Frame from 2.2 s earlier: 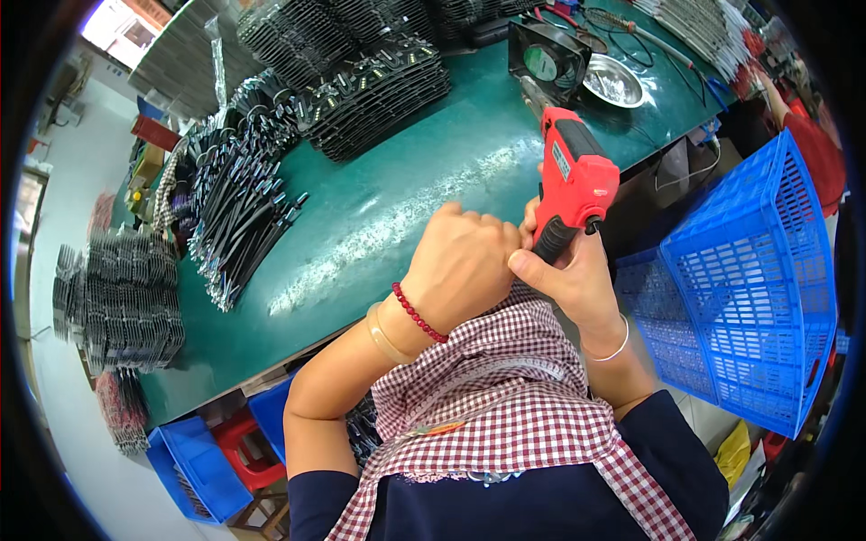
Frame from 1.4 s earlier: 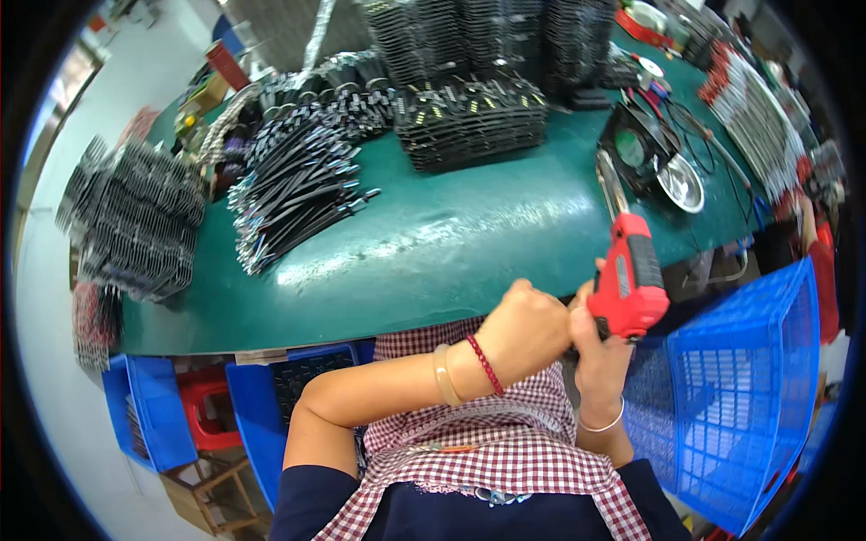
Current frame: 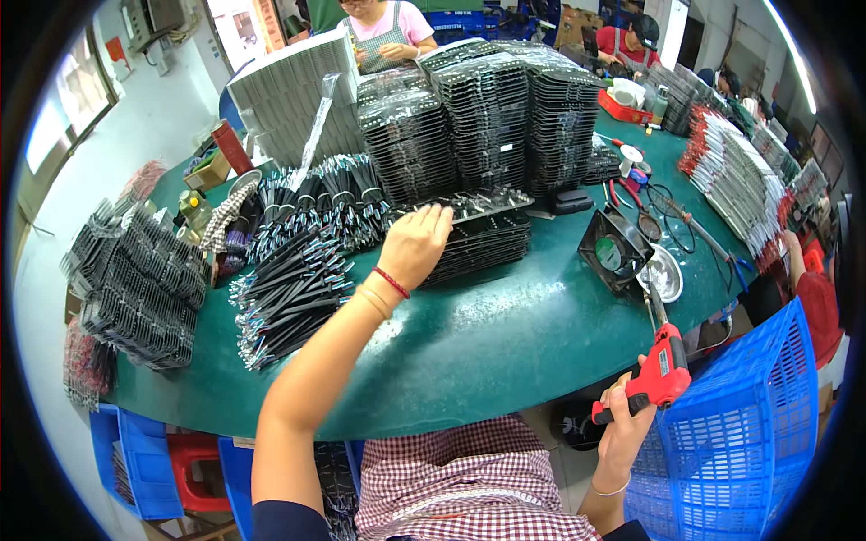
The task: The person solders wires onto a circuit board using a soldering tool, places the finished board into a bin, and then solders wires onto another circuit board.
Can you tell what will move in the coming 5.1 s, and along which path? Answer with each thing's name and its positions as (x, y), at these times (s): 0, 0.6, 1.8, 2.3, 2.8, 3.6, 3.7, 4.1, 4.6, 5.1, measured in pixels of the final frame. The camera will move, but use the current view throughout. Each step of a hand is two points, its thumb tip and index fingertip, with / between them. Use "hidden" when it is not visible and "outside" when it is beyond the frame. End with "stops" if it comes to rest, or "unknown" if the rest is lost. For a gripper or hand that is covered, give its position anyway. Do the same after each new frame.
red soldering gun: (662, 368) (672, 370) (683, 369) (682, 368) (682, 373) (623, 332) (616, 312) (597, 296) (577, 316) (581, 320)
black circuit board panel: (467, 207) (332, 384) (455, 322) (455, 322) (455, 322) (447, 308) (449, 307) (450, 308) (438, 329) (438, 329)
black circuit board panel: hidden (458, 221) (460, 218) (486, 193) (469, 380) (470, 369) (472, 369) (473, 370) (461, 390) (461, 390)
left hand: (448, 227)/(447, 207) (370, 341)/(358, 340) (457, 249)/(445, 211) (445, 229)/(436, 209) (468, 434)/(467, 404) (443, 382)/(437, 332) (443, 381)/(439, 333) (438, 381)/(436, 339) (422, 403)/(418, 363) (414, 389)/(422, 360)
right hand: (617, 388)/(644, 357) (629, 385)/(654, 355) (644, 386)/(665, 358) (644, 384)/(663, 358) (644, 390)/(660, 361) (606, 362)/(596, 328) (606, 339)/(583, 310) (591, 326)/(567, 301) (568, 345)/(544, 317) (570, 351)/(547, 320)

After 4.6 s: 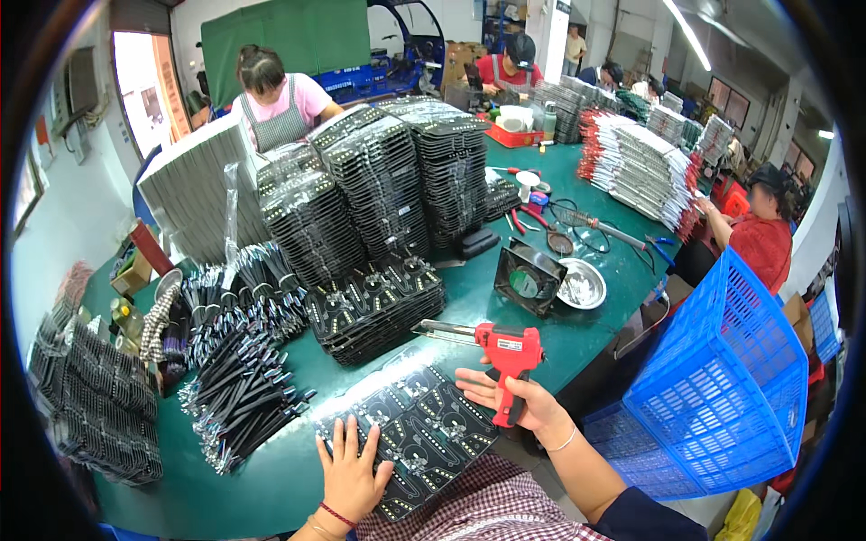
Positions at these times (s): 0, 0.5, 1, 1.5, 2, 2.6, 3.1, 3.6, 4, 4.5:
red soldering gun: (509, 350) (513, 354) (523, 355) (516, 354) (519, 353) (518, 352) (517, 351) (564, 343) (599, 347) (596, 344)
left hand: (391, 468)/(375, 432) (379, 457)/(377, 429) (373, 455)/(370, 431) (368, 450)/(364, 425) (357, 467)/(345, 434) (342, 491)/(340, 464) (299, 487)/(319, 475) (267, 441)/(255, 423) (258, 413)/(249, 386) (197, 363)/(195, 344)

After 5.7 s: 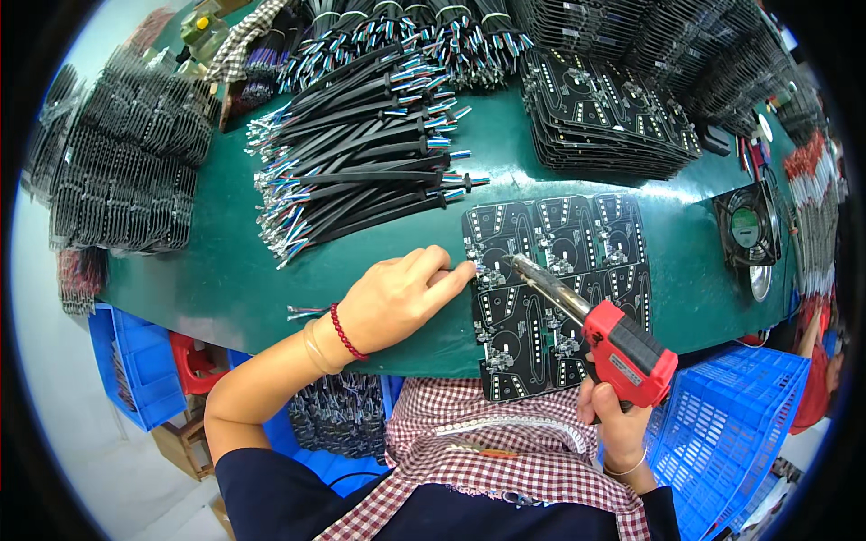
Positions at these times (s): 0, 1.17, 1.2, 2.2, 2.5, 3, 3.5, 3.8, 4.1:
red soldering gun: (622, 352) (605, 353) (604, 353) (608, 353) (604, 356) (610, 355) (606, 355) (615, 351) (612, 343)
black sleeved cable: (329, 311) (356, 280) (355, 280) (357, 277) (357, 277) (358, 276) stops
right hand: (600, 387)/(598, 352) (570, 387)/(571, 372) (571, 386)/(572, 370) (579, 387)/(577, 368) (574, 388)/(572, 375) (580, 391)/(584, 363) (573, 393)/(575, 382) (585, 385)/(584, 364) (590, 378)/(588, 358)

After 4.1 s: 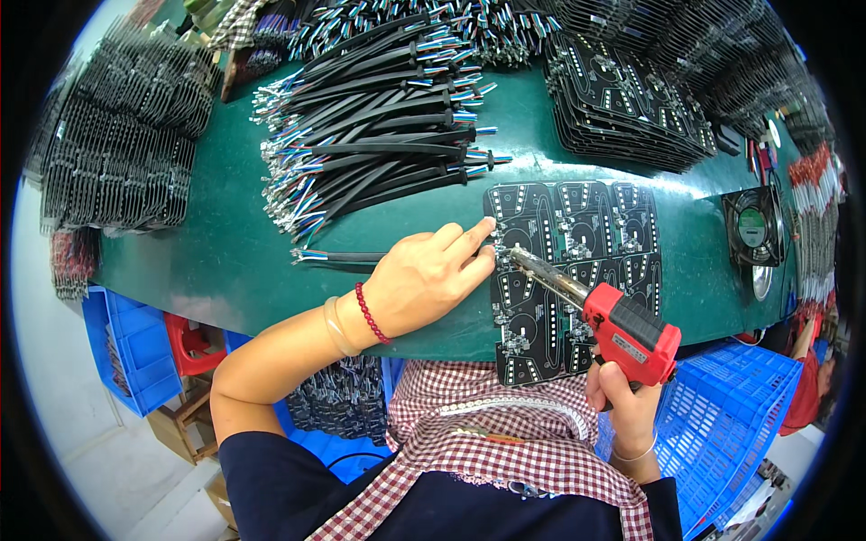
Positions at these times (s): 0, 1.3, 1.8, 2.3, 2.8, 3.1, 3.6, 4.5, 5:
red soldering gun: (625, 330) (709, 329) (711, 329) (716, 328) (692, 327) (668, 323) (656, 328) stops
black sleeved cable: (376, 257) (400, 262) stops
black sleeved cable: hidden hidden (456, 170) (184, 136) (445, 246) stops
left hand: (466, 269)/(483, 251) (428, 146)/(435, 132) (422, 149)/(458, 140) (190, 37)/(200, 17) (528, 260)/(566, 246) (520, 257)/(555, 241) stops
right hand: (604, 365)/(601, 344) (687, 357)/(678, 330) (697, 353)/(682, 328) (707, 347)/(687, 325) (683, 353)/(664, 331) (654, 351)/(644, 333) (637, 354)/(630, 342) (644, 352)/(640, 336) (636, 358)/(633, 347)

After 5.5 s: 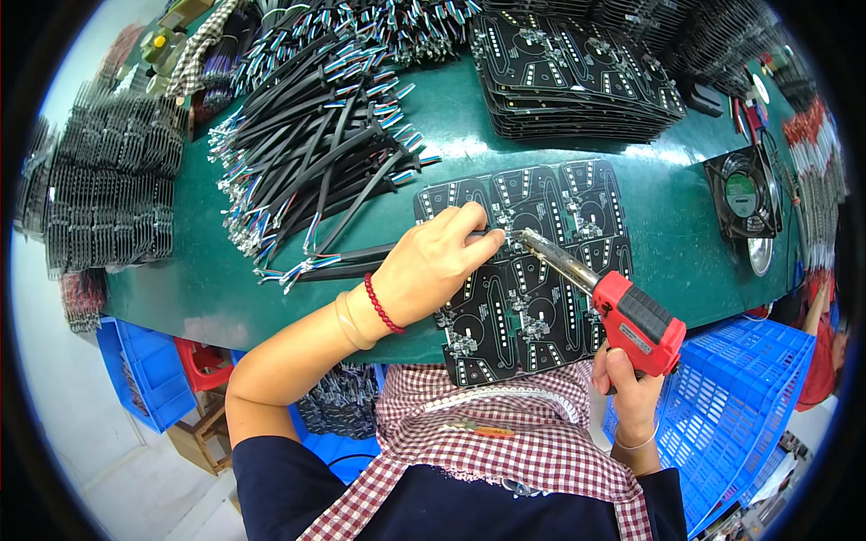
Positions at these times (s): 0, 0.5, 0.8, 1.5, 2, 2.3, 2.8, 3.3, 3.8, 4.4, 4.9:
red soldering gun: (632, 321) (629, 323) (644, 324) (632, 323) (641, 325) (633, 321) (639, 308) (697, 295) (680, 274) (721, 290) (726, 302)
black circuit board panel: (526, 207) (526, 207) (526, 207) (526, 207) (526, 207) (526, 207) (526, 207) (526, 207) (497, 225) (493, 214) (493, 214)
black circuit board panel: (539, 311) (539, 311) (539, 311) (539, 311) (539, 311) (539, 311) (539, 311) (539, 311) (509, 327) stops
black sleeved cable: (349, 272) (349, 272) (349, 272) (349, 272) (349, 272) (349, 272) (349, 272) (349, 272) (316, 292) (335, 289) (335, 289)
black sleeved cable: (386, 252) (384, 251) (383, 252) (386, 252) (386, 253) (386, 253) (386, 253) (386, 254) (342, 271) (382, 269) (382, 269)
left hand: (464, 253)/(500, 235) (464, 252)/(500, 234) (465, 252)/(500, 236) (471, 254)/(499, 238) (475, 256)/(498, 240) (476, 254)/(497, 239) (478, 257)/(496, 241) (476, 255)/(497, 241) (437, 255)/(456, 243) (391, 167)/(415, 147) (214, 129)/(220, 111)
right hand: (609, 351)/(604, 335) (605, 352)/(606, 336) (615, 353)/(613, 330) (609, 353)/(611, 338) (610, 357)/(616, 337) (613, 352)/(618, 332) (625, 338)/(618, 354) (676, 326)/(662, 298) (677, 300)/(646, 279) (711, 314)/(686, 288) (717, 324)/(693, 300)

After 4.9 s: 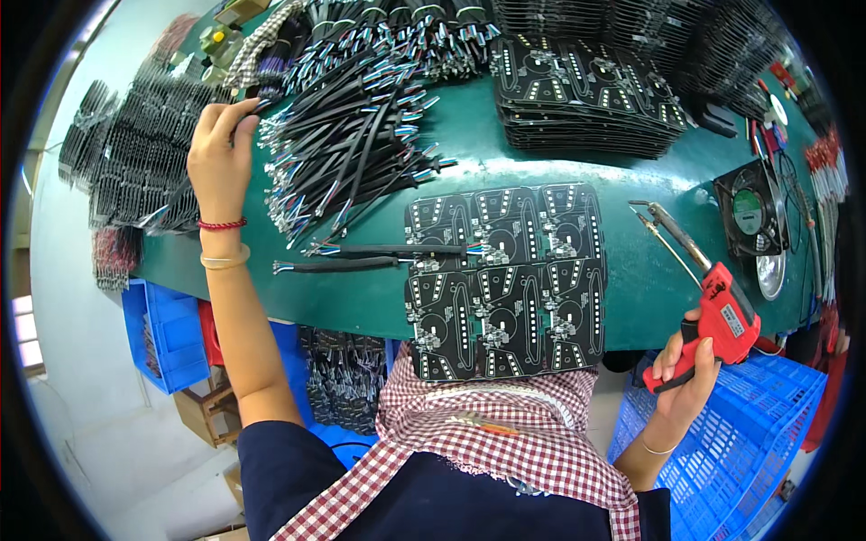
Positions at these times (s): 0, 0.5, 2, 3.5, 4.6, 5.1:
red soldering gun: (724, 314) (694, 314) (652, 333) (660, 337) stops
black sleeved cable: (189, 185) (443, 233) (435, 244) (433, 244) (437, 242) (442, 244)
left hand: (269, 117)/(276, 103) (513, 253)/(550, 239) (515, 258)/(542, 244) (516, 257)/(544, 244) (517, 260)/(542, 244) (519, 265)/(541, 244)
right hand: (713, 335)/(692, 311) (679, 342)/(665, 319) (630, 358)/(623, 349) (636, 362)/(634, 342) (635, 363)/(632, 345) (638, 356)/(632, 352)

